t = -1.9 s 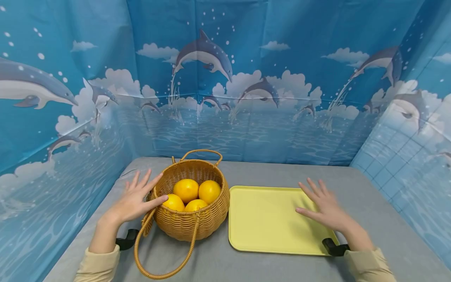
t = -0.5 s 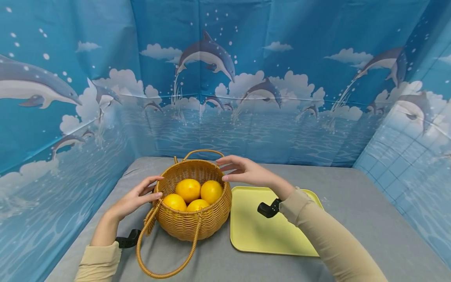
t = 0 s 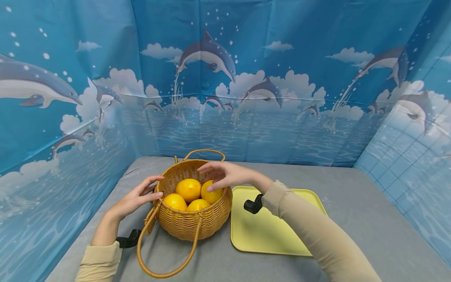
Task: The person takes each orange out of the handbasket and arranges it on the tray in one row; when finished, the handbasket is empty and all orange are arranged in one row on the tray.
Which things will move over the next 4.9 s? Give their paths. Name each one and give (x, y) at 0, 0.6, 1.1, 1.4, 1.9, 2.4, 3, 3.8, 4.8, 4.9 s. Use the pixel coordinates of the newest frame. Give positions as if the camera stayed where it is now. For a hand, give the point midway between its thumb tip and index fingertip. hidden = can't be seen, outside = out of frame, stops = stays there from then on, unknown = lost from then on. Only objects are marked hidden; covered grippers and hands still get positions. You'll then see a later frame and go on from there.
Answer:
right hand: (210, 179) (206, 185) (207, 192) (209, 192) (214, 191) (213, 191) (213, 194) (209, 194) (209, 201) (209, 201)

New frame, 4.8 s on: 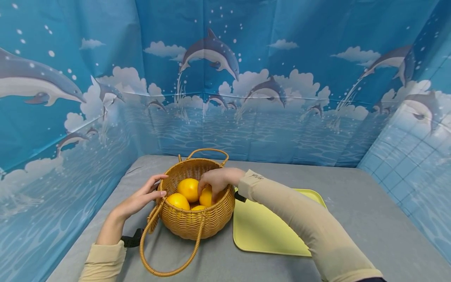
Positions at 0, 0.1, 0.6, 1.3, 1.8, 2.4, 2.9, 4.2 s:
orange: (209, 196) (209, 196) (209, 197) (209, 197) (207, 194) (209, 169) (246, 167) (246, 188)
right hand: (212, 200) (212, 200) (213, 200) (213, 200) (211, 197) (217, 163) (256, 160) (256, 180)

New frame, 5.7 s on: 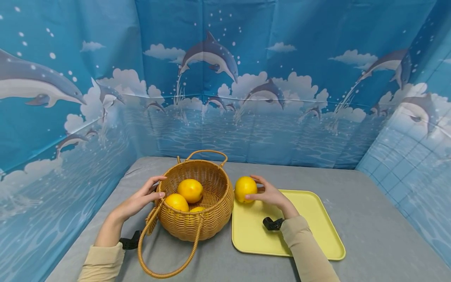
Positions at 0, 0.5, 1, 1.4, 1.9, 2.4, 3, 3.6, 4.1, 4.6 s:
right hand: (256, 186) (258, 182) (249, 166) (230, 163) (207, 167) (194, 173) (195, 180) (193, 189) (197, 190) (201, 194)

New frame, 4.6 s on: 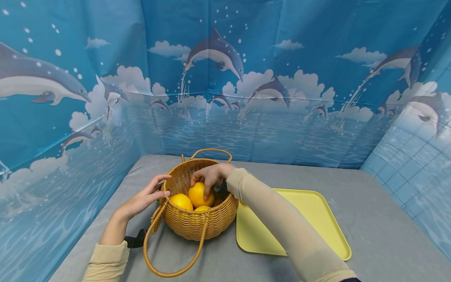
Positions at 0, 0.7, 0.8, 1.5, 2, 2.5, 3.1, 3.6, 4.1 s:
orange: (201, 195) (203, 196) (203, 196) (195, 186) (202, 168) (236, 157) (272, 177) (278, 187) (277, 192)
right hand: (205, 193) (205, 193) (206, 193) (200, 185) (206, 166) (243, 154) (280, 172) (286, 181) (284, 186)

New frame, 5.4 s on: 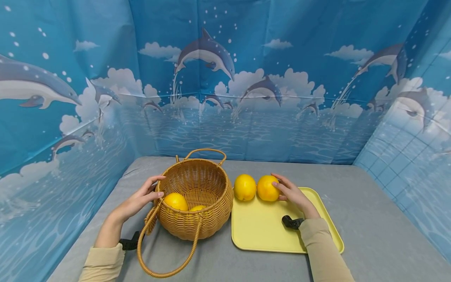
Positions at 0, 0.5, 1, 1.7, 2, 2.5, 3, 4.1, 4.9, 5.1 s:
right hand: (279, 178) (277, 183) (276, 184) (280, 176) (274, 173) (252, 180) (225, 172) (186, 175) (185, 192) (184, 193)

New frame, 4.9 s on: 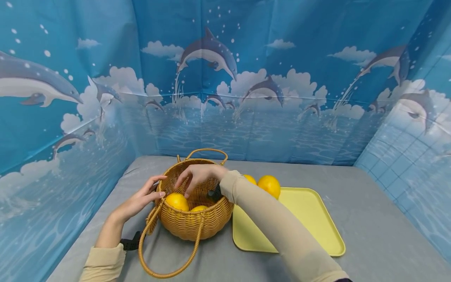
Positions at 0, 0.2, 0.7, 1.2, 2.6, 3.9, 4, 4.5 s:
orange: (176, 203) (176, 203) (177, 203) (182, 203) (187, 201) stops
right hand: (186, 192) (186, 193) (185, 198) (190, 197) (193, 196) stops

